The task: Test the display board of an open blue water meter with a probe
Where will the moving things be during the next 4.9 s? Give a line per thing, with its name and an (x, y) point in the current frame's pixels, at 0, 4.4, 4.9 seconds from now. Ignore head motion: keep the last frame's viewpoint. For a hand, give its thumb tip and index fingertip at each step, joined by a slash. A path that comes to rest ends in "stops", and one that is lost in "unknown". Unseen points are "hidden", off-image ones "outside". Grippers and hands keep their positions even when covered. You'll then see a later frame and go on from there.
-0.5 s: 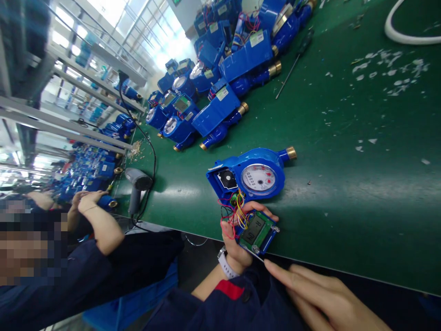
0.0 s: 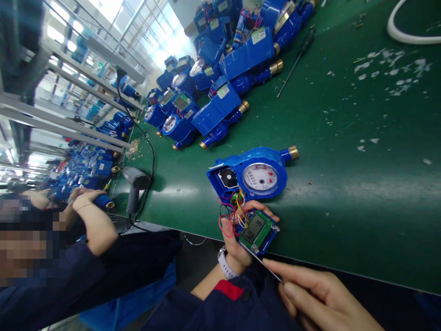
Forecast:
green LCD display board: (257, 232) (270, 233) (268, 233)
thin metal probe with dark handle: (276, 275) hidden (275, 263)
left hand: (224, 216)/(263, 209) (237, 226)/(273, 212) (236, 222)/(271, 208)

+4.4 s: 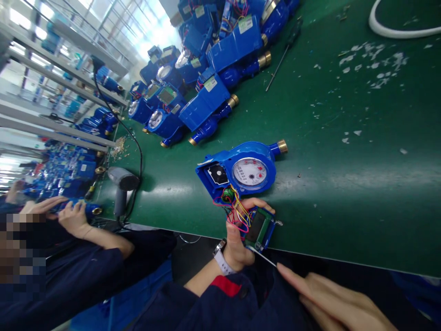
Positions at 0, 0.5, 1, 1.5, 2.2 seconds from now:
thin metal probe with dark handle: hidden (266, 256) hidden hidden (271, 246)

